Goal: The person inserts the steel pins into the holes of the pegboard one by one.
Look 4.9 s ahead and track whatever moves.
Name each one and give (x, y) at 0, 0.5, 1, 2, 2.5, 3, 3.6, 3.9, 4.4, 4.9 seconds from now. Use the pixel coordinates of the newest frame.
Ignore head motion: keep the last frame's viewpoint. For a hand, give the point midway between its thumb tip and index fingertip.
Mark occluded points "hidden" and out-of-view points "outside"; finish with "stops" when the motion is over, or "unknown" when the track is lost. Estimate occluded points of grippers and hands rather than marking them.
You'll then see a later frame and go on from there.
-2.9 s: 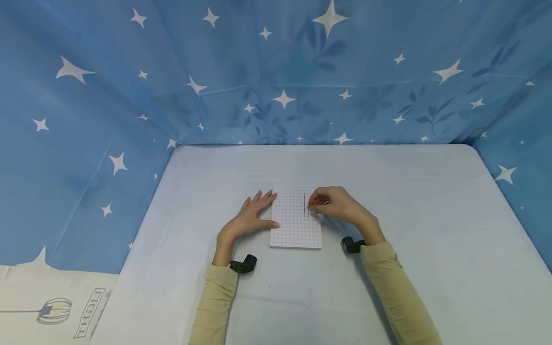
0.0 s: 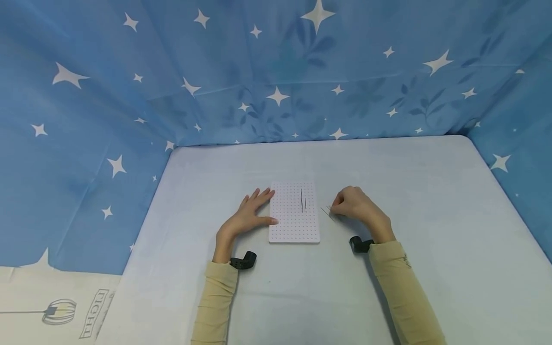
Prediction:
thin steel pin: (330, 212) (330, 210) (326, 203) (313, 194) (310, 194) (306, 196) stops
right hand: (339, 210) (340, 208) (336, 202) (319, 192) (315, 190) (312, 191) (310, 196) (310, 198) (310, 200) (314, 198)

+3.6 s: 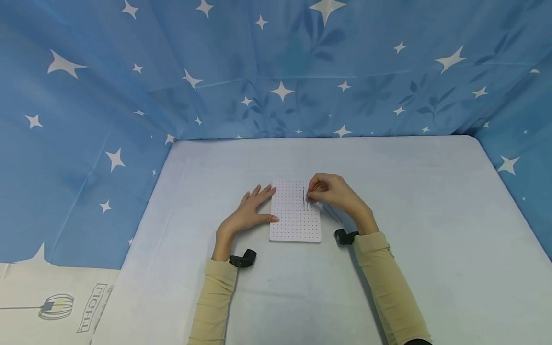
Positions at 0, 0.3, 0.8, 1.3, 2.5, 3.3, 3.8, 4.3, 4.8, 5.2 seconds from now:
right hand: (313, 194) (313, 197) (312, 199) (317, 197) (329, 198) (338, 205) (338, 209) stops

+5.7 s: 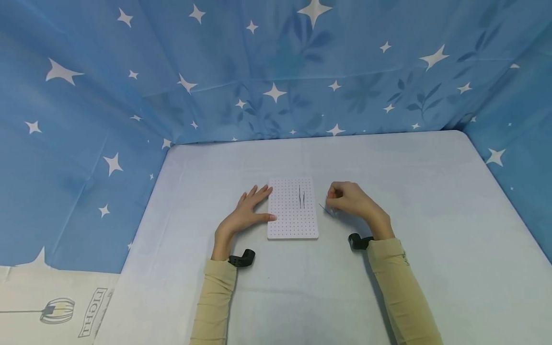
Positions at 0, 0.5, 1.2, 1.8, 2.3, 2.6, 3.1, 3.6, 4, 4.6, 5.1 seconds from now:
thin steel pin: (326, 203) (324, 199) (315, 195) (307, 192) stops
right hand: (335, 202) (332, 199) (322, 191) (313, 188) (309, 187) (309, 188) (306, 192) (308, 193) (310, 193) (316, 193) (320, 198)

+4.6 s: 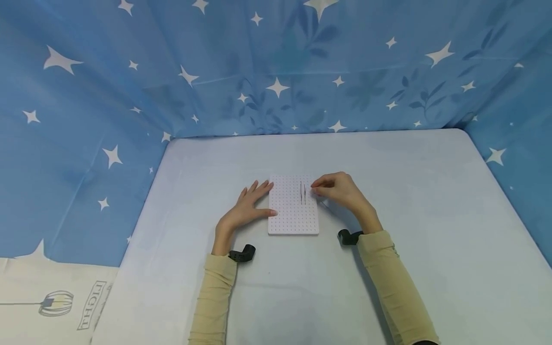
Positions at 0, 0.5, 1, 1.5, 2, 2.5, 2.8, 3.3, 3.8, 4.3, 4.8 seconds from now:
thin steel pin: (326, 205) (326, 205) (326, 205) (326, 205) (322, 207) (321, 206) (321, 203) (316, 197) (313, 189) (308, 188) (306, 188)
right hand: (317, 190) (322, 195) (328, 198) (329, 205) (329, 207) (328, 207) (329, 203) (324, 196) (319, 188) (315, 183) (313, 183)

